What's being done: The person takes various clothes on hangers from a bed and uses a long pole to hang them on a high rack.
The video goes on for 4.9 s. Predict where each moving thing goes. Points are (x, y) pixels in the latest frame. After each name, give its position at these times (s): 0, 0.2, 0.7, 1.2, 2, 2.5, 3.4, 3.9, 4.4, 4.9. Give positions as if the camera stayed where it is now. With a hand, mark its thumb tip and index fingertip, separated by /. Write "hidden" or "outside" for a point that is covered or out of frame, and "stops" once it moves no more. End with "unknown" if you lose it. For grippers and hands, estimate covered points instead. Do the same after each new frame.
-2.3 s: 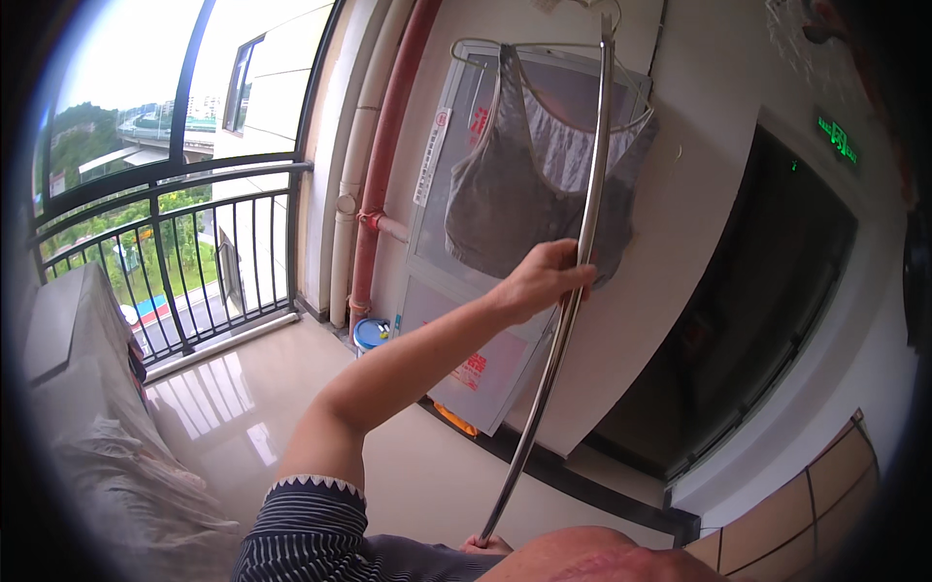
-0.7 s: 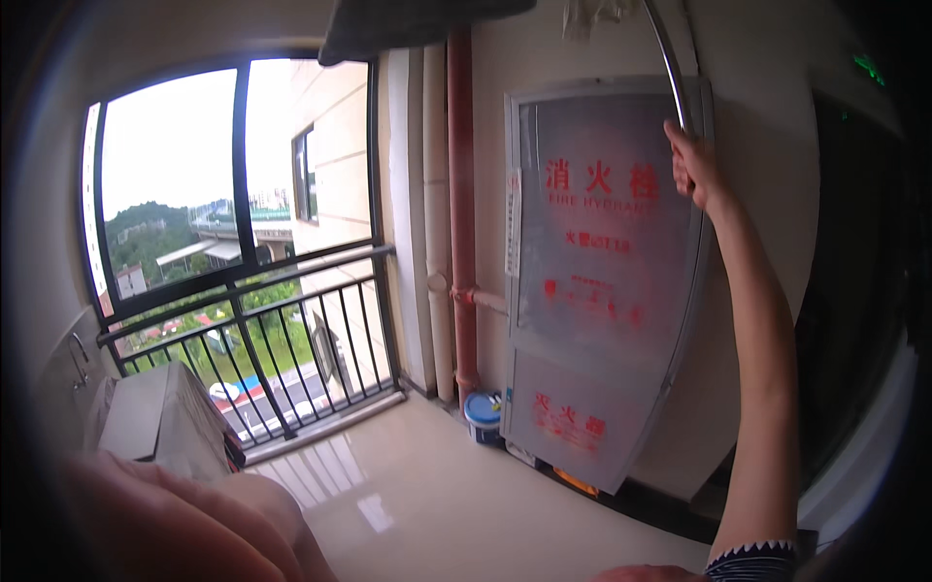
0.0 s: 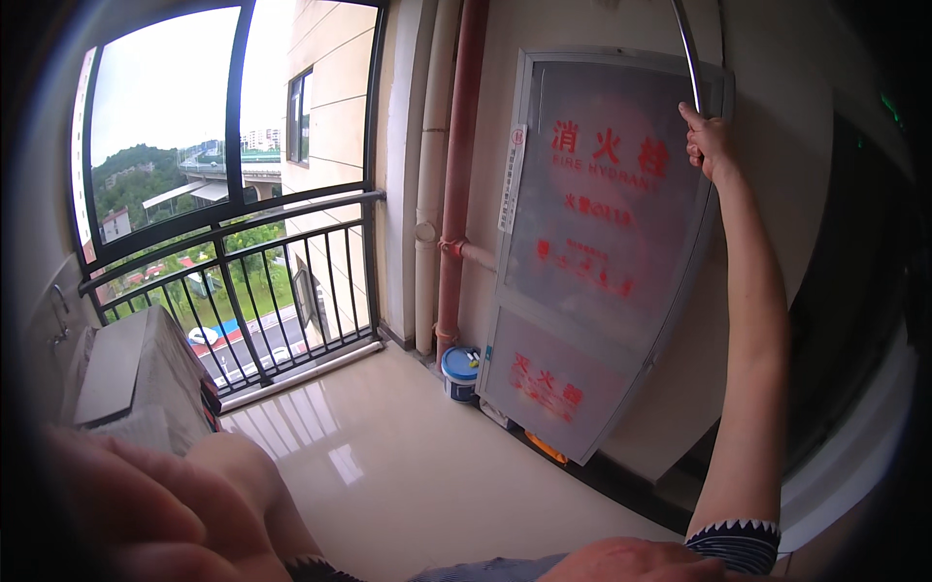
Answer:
long metal clothes pole: (690, 55) (686, 60) (677, 43) (685, 56) (528, 456) (364, 502) (242, 548) (250, 519) (267, 517) (273, 517)
cream mottled T-shirt on hanger: (154, 522) (154, 522) (154, 522) (154, 522) (154, 522) outside hidden outside outside outside
left hand: (187, 531)/(144, 431) (152, 546)/(107, 460) (216, 451)/(161, 399) (255, 424)/(248, 411) outside unknown
right hand: (680, 104)/(700, 130) (675, 111)/(695, 137) (668, 110)/(686, 135) (669, 151)/(685, 188) (514, 521)/(526, 530) outside outside outside outside outside

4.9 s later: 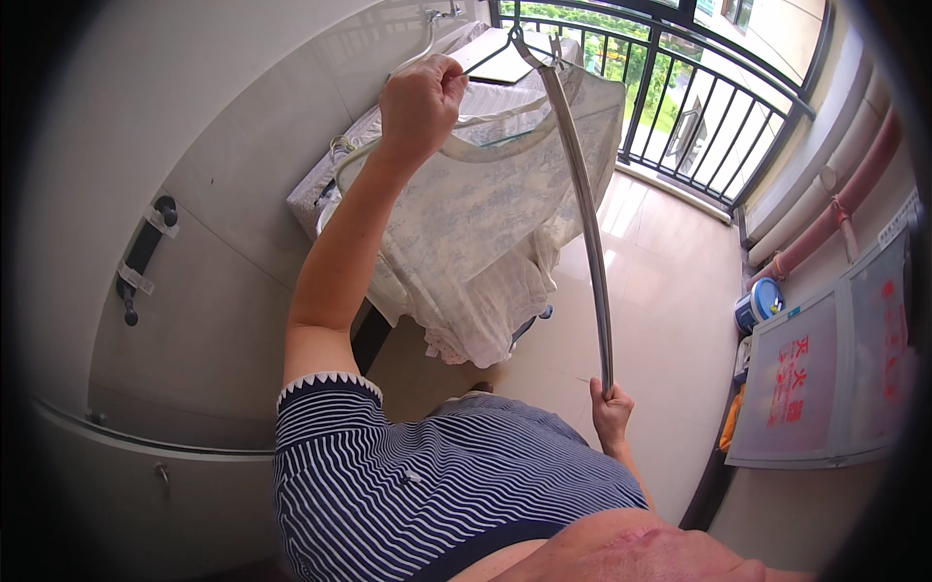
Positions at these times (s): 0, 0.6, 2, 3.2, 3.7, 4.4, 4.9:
long metal clothes pole: (590, 226) (601, 215) (616, 100) outside hidden hidden hidden
cream mottled T-shirt on hanger: (488, 204) (519, 213) outside outside hidden hidden hidden
left hand: (462, 74)/(457, 71) (481, 60)/(478, 57) (653, 32)/(653, 9) unknown
right hand: (594, 381)/(604, 402) (597, 378)/(604, 399) (538, 334)/(537, 330) (374, 68)/(385, 96) outside unknown

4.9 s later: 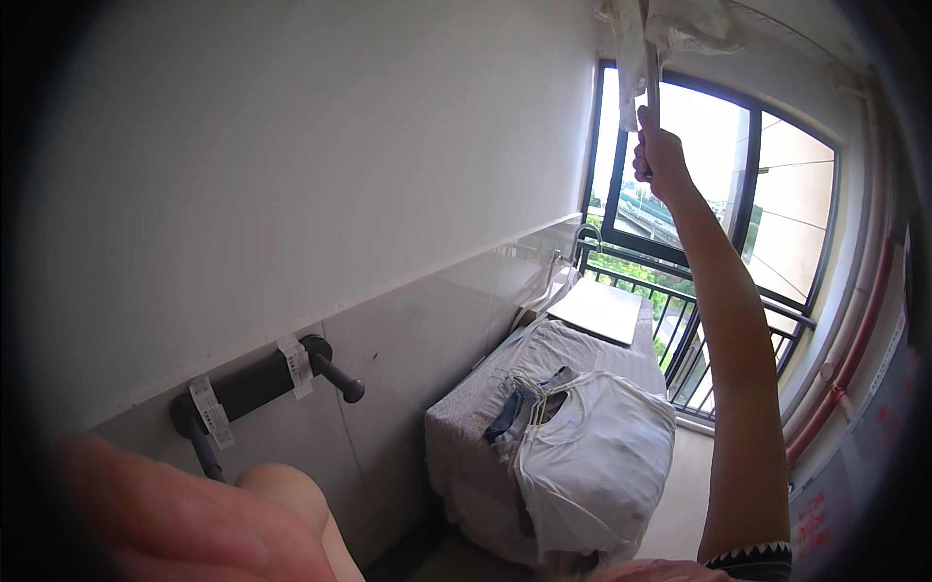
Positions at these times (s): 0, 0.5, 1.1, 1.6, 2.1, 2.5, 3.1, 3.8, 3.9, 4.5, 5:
long metal clothes pole: (652, 80) (635, 104) (636, 141) (647, 251) (611, 445) (655, 484) (654, 480) (615, 484) (620, 480) (651, 462) (692, 470)
cream mottled T-shirt on hanger: (663, 32) (623, 56) (634, 57) stops
white block-letter T-shirt on green hanger: (597, 466) (597, 466) (597, 466) (597, 466) (597, 466) (597, 466) (585, 470) (603, 461) (610, 459) (638, 457) (678, 451)
right hand: (640, 108)/(647, 140) (618, 127)/(624, 156) (623, 192)/(628, 221) (638, 323)/(643, 345) (656, 553)/(661, 558) outside (653, 563)/(660, 571) (658, 581)/outside (667, 579)/outside (687, 562)/(701, 569) (692, 557)/(700, 564)

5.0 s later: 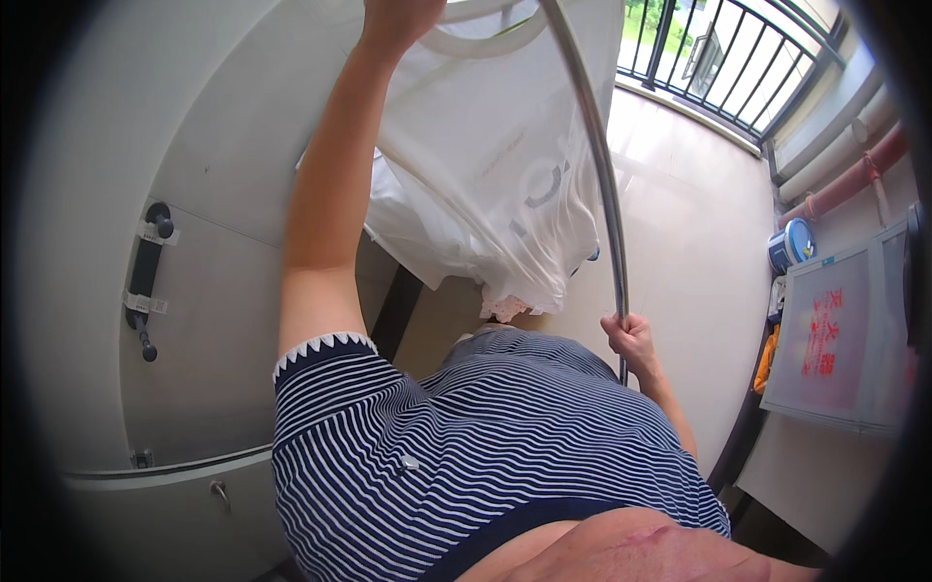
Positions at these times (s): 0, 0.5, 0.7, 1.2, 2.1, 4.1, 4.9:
long metal clothes pole: (604, 175) (715, 160) (741, 54) outside hidden hidden hidden
white block-letter T-shirt on green hanger: (488, 153) (583, 104) outside hidden hidden hidden hidden
left hand: outside (704, 45)/(685, 5) (764, 156)/(750, 111) unknown
right hand: (605, 320)/(618, 336) (657, 288)/(663, 312) (662, 231)/(666, 250) (569, 316)/(572, 323) outside unknown

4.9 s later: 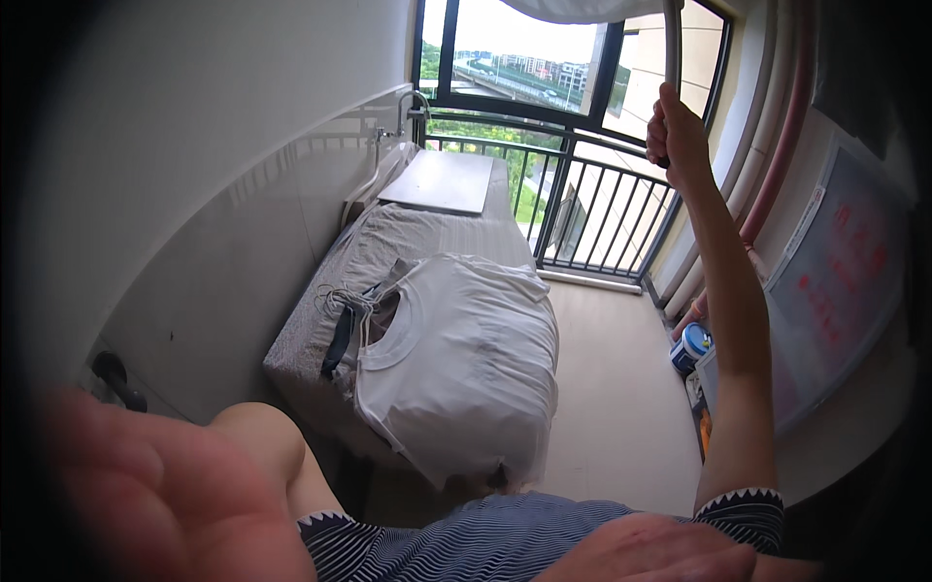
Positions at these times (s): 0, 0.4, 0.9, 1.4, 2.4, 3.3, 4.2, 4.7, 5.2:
long metal clothes pole: (673, 65) (656, 100) (592, 287) (583, 354) (577, 348) (606, 347) (708, 255) (728, 212) (746, 186)
white gothic-logo T-shirt on hanger: (459, 364) (459, 364) (459, 367) (462, 369) (535, 353) (584, 346) (631, 231) (660, 183) (708, 149)
right hand: (665, 82)/(661, 117) (652, 141)/(651, 171) (570, 295)/(576, 306) (595, 433)/(606, 444) (624, 464)/(632, 471) (635, 467)/(645, 474) (675, 344)/(676, 353) (664, 370)/(664, 373) (681, 337)/(680, 345)

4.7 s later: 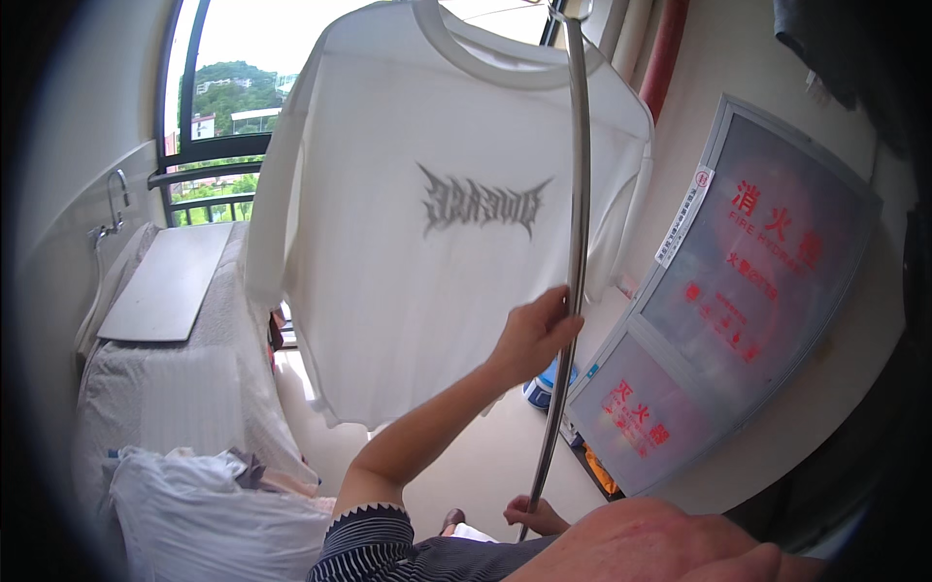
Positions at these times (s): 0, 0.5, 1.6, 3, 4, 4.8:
long metal clothes pole: (577, 262) (602, 198) (649, 42) (639, 63) (544, 203) (329, 269)
white gothic-logo T-shirt on hanger: (451, 218) (535, 141) (621, 21) (622, 49) hidden hidden
left hand: (577, 319)/(576, 297) (608, 170)/(610, 159) (526, 290)/(532, 284) (508, 331)/(511, 331) (442, 363)/(442, 361) (150, 536)/(147, 533)
right hand: (507, 509)/(509, 511) (526, 433)/(528, 444) (643, 76)/(646, 92) (633, 89)/(635, 104) (547, 184)/(550, 196) (377, 344)/(390, 345)

